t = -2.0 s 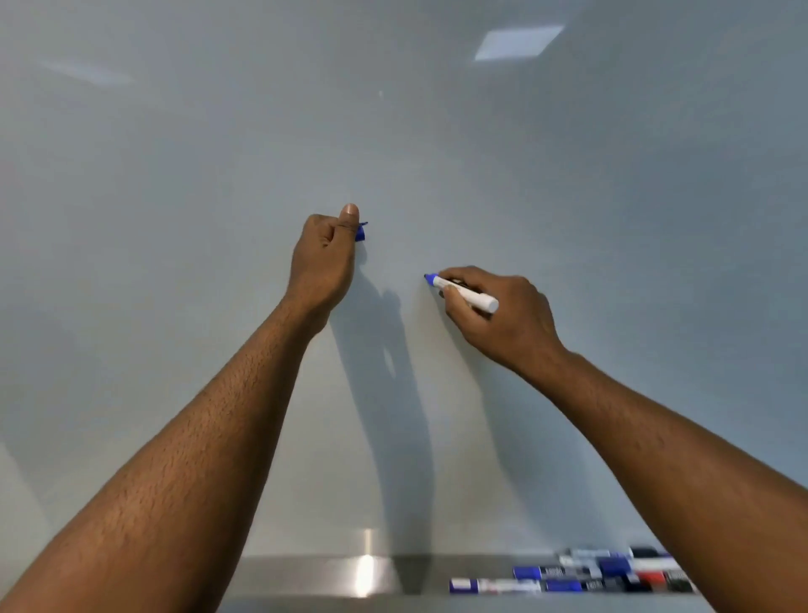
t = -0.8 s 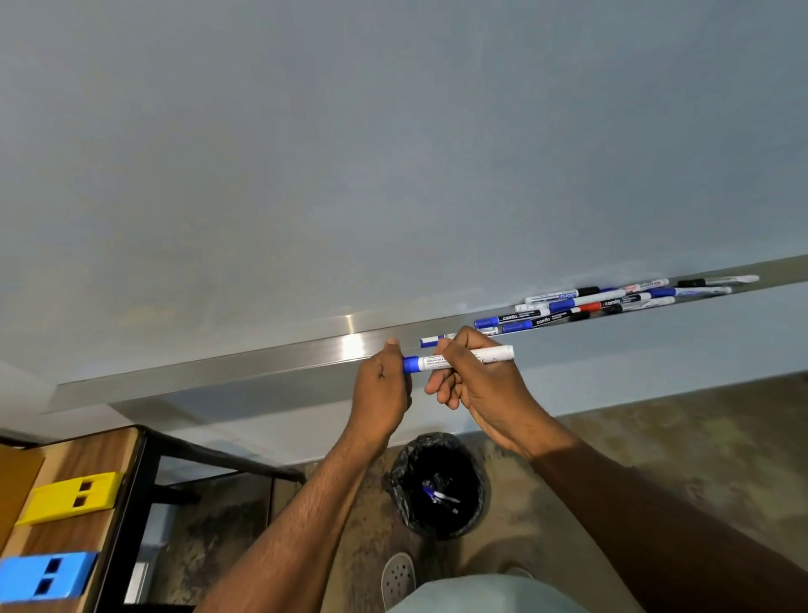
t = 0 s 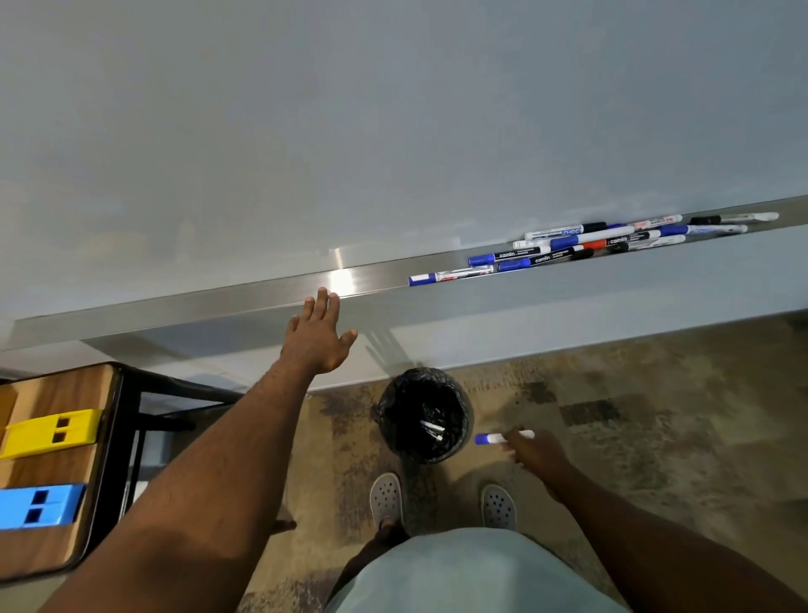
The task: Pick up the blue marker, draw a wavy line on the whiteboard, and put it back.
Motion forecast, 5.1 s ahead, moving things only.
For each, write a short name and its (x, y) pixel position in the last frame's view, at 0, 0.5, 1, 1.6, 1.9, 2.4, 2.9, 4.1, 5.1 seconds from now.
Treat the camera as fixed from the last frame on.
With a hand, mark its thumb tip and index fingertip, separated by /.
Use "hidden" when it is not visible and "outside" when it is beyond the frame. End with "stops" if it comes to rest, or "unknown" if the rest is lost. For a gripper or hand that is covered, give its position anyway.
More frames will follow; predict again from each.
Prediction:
blue marker with red label: (452, 274) (452, 274) (444, 272) (356, 230) (347, 208) (360, 251) hidden hidden outside
blue marker cap with white clip: (422, 279) (422, 279) (422, 277) (342, 217) (330, 194) (183, 192) outside hidden hidden
left hand: (353, 328)/(332, 292) (345, 339)/(332, 291) (334, 338)/(331, 289) (329, 339)/(331, 289) (320, 239)/(328, 238) (181, 180)/(205, 189) outside unknown
right hand: (506, 436)/(501, 448) (481, 363)/(481, 377) (456, 285)/(451, 267) (363, 247)/(370, 242) (358, 225)/(362, 224) (366, 252)/(373, 257) outside unknown

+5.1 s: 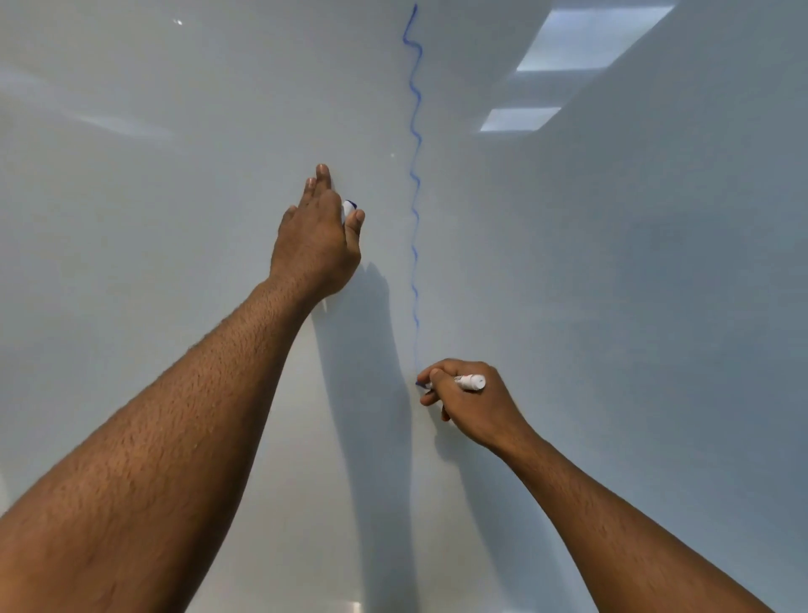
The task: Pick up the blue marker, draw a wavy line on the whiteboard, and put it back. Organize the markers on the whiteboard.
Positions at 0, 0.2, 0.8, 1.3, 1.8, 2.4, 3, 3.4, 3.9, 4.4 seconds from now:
blue marker with red label: (454, 383) (467, 443) outside outside outside outside outside outside outside outside
blue marker cap with white clip: (348, 210) (344, 270) (376, 593) outside outside outside outside outside stops
left hand: (353, 214)/(327, 190) (352, 278)/(321, 247) (385, 590)/(392, 599) outside outside outside outside outside outside outside
right hand: (437, 381)/(418, 393) (449, 434)/(433, 444) outside outside outside outside outside outside outside outside

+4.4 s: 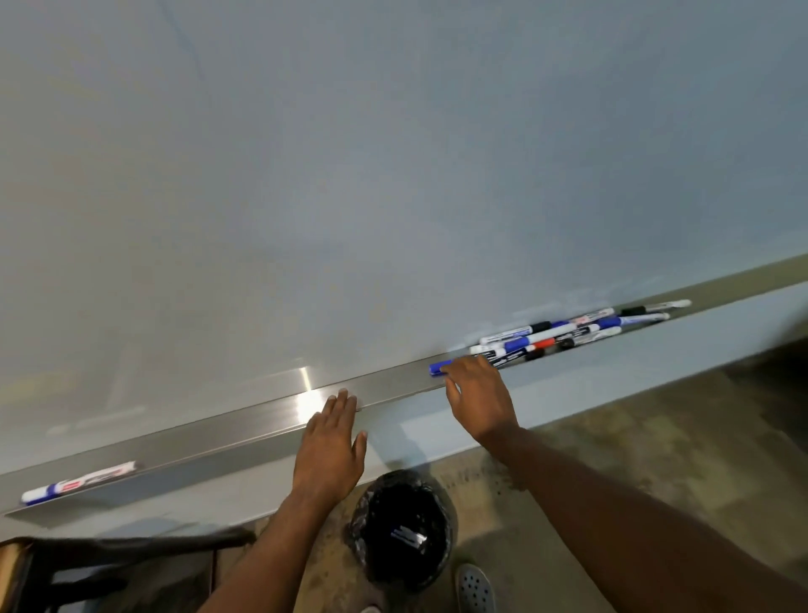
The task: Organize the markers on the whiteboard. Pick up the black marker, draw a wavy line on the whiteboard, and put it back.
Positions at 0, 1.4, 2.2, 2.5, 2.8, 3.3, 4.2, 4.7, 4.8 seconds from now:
black marker with pinkish-red label: (590, 337) (575, 343) (468, 375) (465, 375) (467, 377) (467, 379) (527, 342) (514, 348) (516, 348)
black marker cap: (566, 344) (562, 342) hidden hidden hidden hidden hidden (385, 395) (388, 394)
black marker with silver-white barrel: (656, 307) (634, 312) (525, 340) stops
glossy black marker cap: (633, 311) (611, 314) (497, 344) stops
bunch of assorted markers: (545, 339) (511, 352) (403, 382) (399, 382) (397, 384) (388, 384) stops
left hand: (365, 426)/(354, 390) (513, 370)/(519, 344) (392, 404)/(405, 375) (389, 409)/(398, 376) (399, 407)/(404, 374) (403, 415)/(402, 378) (392, 418)/(361, 403) (403, 380)/(377, 399) (405, 377)/(381, 397)
right hand: (452, 377)/(450, 369) (592, 318)/(617, 313) (482, 349)/(513, 337) (464, 378)/(478, 355) (480, 391)/(474, 369) (476, 384)/(473, 370) (525, 340)/(530, 329) (514, 347)/(520, 340) (516, 346)/(521, 339)

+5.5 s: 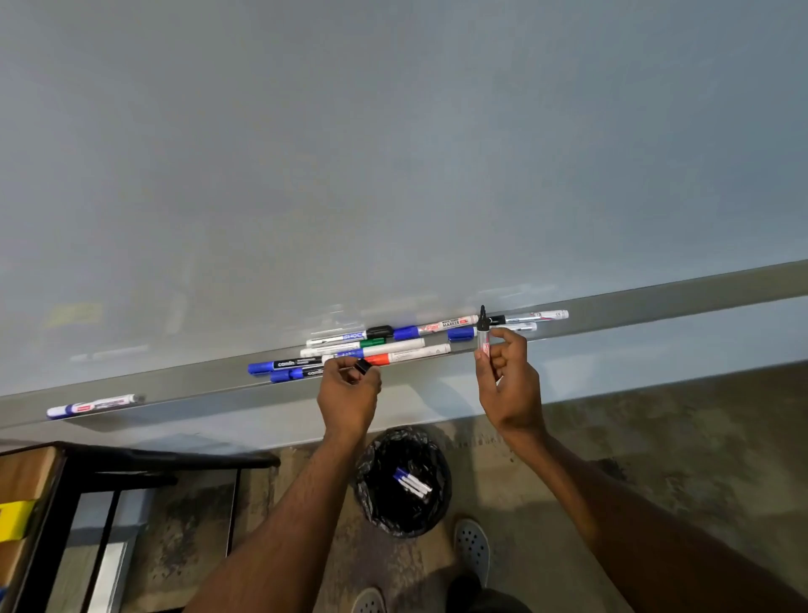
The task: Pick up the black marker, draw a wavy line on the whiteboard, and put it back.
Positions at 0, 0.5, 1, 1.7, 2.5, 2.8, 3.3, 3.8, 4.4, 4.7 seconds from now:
black marker with pinkish-red label: (485, 344) (311, 296) hidden hidden hidden outside hidden hidden hidden hidden
black marker cap: (362, 367) (218, 285) hidden hidden hidden outside hidden hidden hidden hidden
left hand: (375, 369)/(361, 368) (229, 278)/(214, 265) unknown
right hand: (482, 351)/(489, 332) (312, 295)/(293, 265) unknown

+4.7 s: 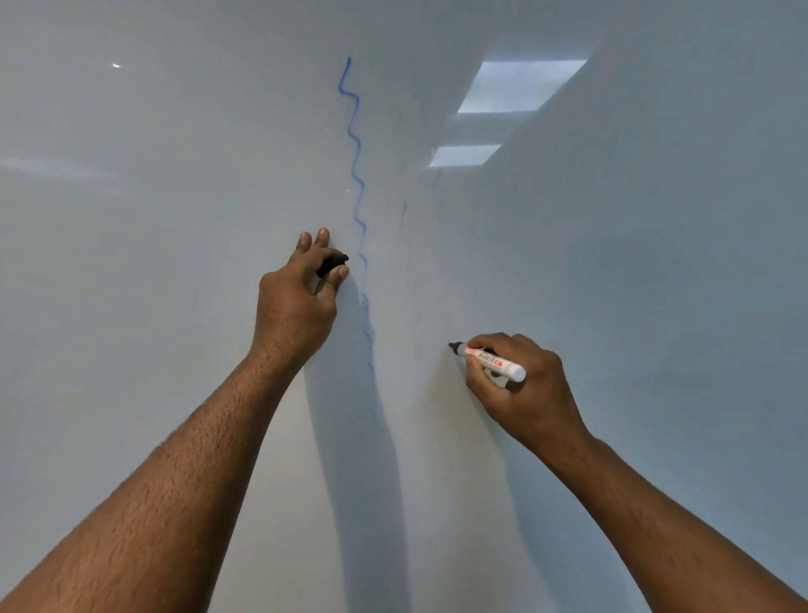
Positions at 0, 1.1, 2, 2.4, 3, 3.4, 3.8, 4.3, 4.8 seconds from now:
black marker with pinkish-red label: (489, 361) outside outside hidden hidden hidden hidden hidden hidden
black marker cap: (332, 263) outside hidden hidden hidden hidden hidden hidden hidden
left hand: (338, 273)/(344, 260) outside outside outside outside outside outside outside outside
right hand: (472, 363)/(468, 360) outside outside outside outside outside outside outside outside

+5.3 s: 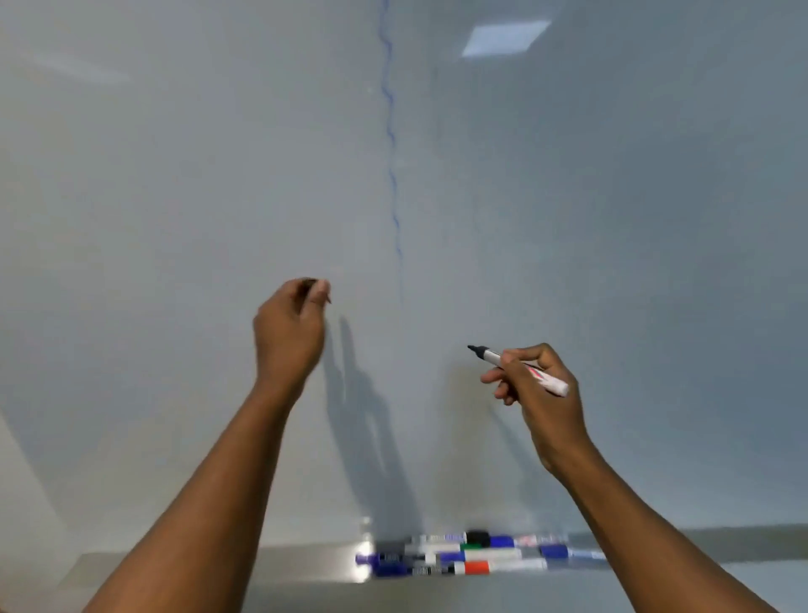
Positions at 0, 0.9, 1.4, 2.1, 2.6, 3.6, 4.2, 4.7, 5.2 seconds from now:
black marker with silver-white barrel: (519, 369) outside (475, 118) (492, 319) (508, 456) (495, 585) (422, 570) (274, 560) (203, 555)
glossy black marker cap: (313, 287) (347, 46) (357, 82) (365, 215) (415, 461) (450, 582) (379, 574) (250, 556) (182, 560)
left hand: (321, 285)/(328, 292) (357, 32)/(331, 2) (365, 67)/(344, 41) (377, 218)/(357, 196) (427, 458)/(435, 464) (446, 569)/(455, 567) (372, 560)/(375, 560) (199, 574)/(195, 569) (159, 612)/(146, 571)
right hand: (508, 357)/(506, 365) outside (465, 103)/(462, 94) (484, 316)/(476, 304) (495, 456)/(495, 445) (494, 579)/(487, 567) (418, 562)/(412, 562) (283, 566)/(271, 552) (209, 568)/(211, 543)

